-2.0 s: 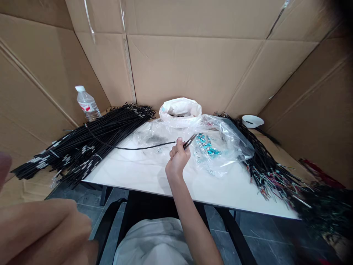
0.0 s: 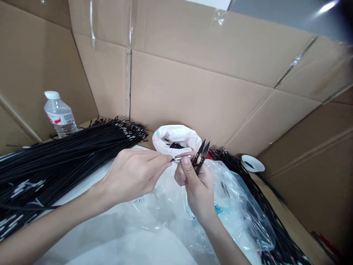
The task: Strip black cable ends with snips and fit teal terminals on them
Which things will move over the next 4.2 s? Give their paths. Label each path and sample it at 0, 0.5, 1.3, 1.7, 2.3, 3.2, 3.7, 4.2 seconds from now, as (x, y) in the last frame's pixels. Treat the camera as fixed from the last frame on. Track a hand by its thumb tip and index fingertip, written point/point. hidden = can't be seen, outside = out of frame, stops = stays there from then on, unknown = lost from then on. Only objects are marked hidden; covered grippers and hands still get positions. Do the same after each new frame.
black thread snips: (201, 157) (192, 161) (193, 180) (193, 179) (191, 178) (191, 179) (193, 182) (195, 175)
black cable with stripped end: (172, 159) (166, 164) (166, 178) (166, 178) (166, 177) (167, 177) (168, 185) (166, 179)
left hand: (168, 164)/(168, 166) (155, 162)/(158, 170) (161, 176)/(152, 183) (155, 173)/(152, 185) (164, 177)/(156, 180) (166, 176)/(155, 181) (164, 178)/(156, 188) (160, 172)/(158, 182)
right hand: (185, 155)/(183, 165) (193, 164)/(193, 173) (190, 182)/(204, 192) (191, 181)/(205, 191) (187, 180)/(200, 189) (185, 181)/(198, 189) (185, 183)/(204, 195) (189, 174)/(208, 188)

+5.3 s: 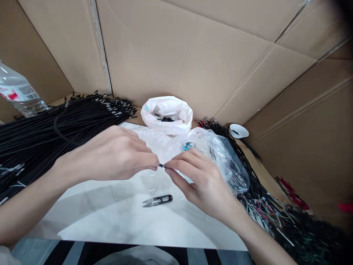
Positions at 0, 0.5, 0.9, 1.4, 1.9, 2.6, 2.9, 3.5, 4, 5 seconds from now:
black cable with stripped end: (161, 166) (163, 174) (167, 172) (171, 163) (161, 142) (170, 151) (170, 151) (170, 152) (172, 152) (175, 153)
right hand: (169, 170)/(166, 170) (167, 174)/(170, 180) (171, 170)/(174, 179) (171, 183)/(177, 187) (189, 170)/(191, 179) (192, 168)/(188, 169) (189, 161)/(188, 168) (188, 163)/(188, 163) (188, 158)/(190, 159) (189, 155)/(194, 154)

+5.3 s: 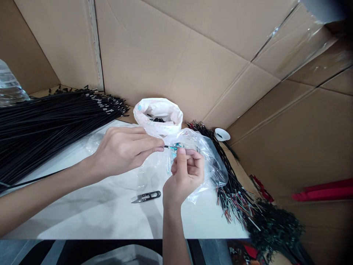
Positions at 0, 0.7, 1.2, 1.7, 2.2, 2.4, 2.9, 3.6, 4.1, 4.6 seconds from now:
left hand: (161, 146)/(161, 148) (164, 152)/(165, 155) (164, 152)/(164, 154) (163, 148)/(163, 149) stops
right hand: (183, 147)/(183, 153) (185, 151)/(178, 157) (192, 151)/(190, 154) (178, 159)/(184, 151) (178, 162)/(187, 149) (175, 162)/(180, 153) (171, 163)/(190, 148) (157, 167)/(176, 150) (160, 164)/(185, 147) (172, 162)/(172, 164)

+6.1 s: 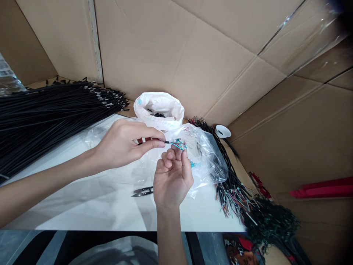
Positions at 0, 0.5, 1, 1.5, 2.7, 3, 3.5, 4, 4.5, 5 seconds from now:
black cable with stripped end: (167, 142) (165, 141) (167, 142) (168, 143) (167, 147) (166, 149) (165, 151) (159, 161) (158, 167) (161, 145)
left hand: (163, 141)/(165, 145) (160, 141)/(162, 143) (157, 142)/(162, 146) (160, 144)/(163, 147) (167, 150)/(165, 153) (164, 148)/(161, 156) (162, 149)/(159, 157) (159, 157)/(145, 167) (162, 166)/(146, 176) (156, 144)/(157, 150)
right hand: (184, 149)/(174, 149) (177, 149)/(173, 150) (175, 145)/(173, 149) (175, 144)/(170, 151) (179, 153)/(179, 153) (179, 153)/(178, 155) (179, 153)/(178, 154) (171, 164)/(168, 168) (160, 161)/(160, 164) (171, 139)/(168, 142)

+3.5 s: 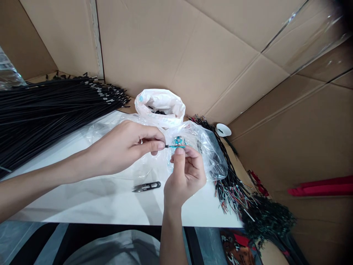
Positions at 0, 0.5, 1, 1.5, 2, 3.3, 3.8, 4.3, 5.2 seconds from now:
black thread snips: (147, 187) (147, 187) (147, 187) (147, 187) (147, 187) (147, 187) (147, 187) (146, 188) (179, 165)
black cable with stripped end: (167, 146) (160, 156) (160, 162) (163, 140) (163, 136) (165, 132) (160, 127) (163, 137) (164, 140)
left hand: (164, 145)/(160, 153) (160, 152)/(147, 162) (164, 161)/(147, 170) (158, 139)/(159, 146) (159, 132)/(155, 150) (160, 129)/(148, 147) (161, 126)/(149, 144) (164, 135)/(152, 150) (167, 139)/(155, 154)
right hand: (180, 148)/(179, 150) (172, 160)/(169, 163) (162, 155)/(162, 159) (173, 135)/(169, 137) (169, 134)/(169, 135) (167, 135)/(171, 138) (167, 141)/(170, 137) (153, 189)/(147, 185) (187, 161)/(168, 167)

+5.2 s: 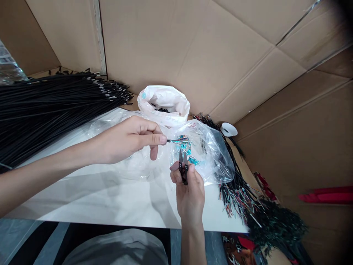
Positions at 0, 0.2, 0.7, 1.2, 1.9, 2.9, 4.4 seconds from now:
black thread snips: (183, 167) (178, 162) (179, 160) (177, 155) (176, 155) (176, 160) (175, 182)
left hand: (172, 139)/(158, 156) (174, 139)/(158, 156) (171, 139)/(159, 154) (169, 138)/(160, 153) (170, 141)/(157, 156) (165, 144)/(155, 155) (164, 138)/(155, 157)
right hand: (193, 163)/(171, 169) (183, 165)/(171, 170) (179, 162)/(173, 166) (176, 157)/(170, 161) (177, 156)/(170, 164) (177, 159)/(170, 172) (175, 185)/(169, 186)

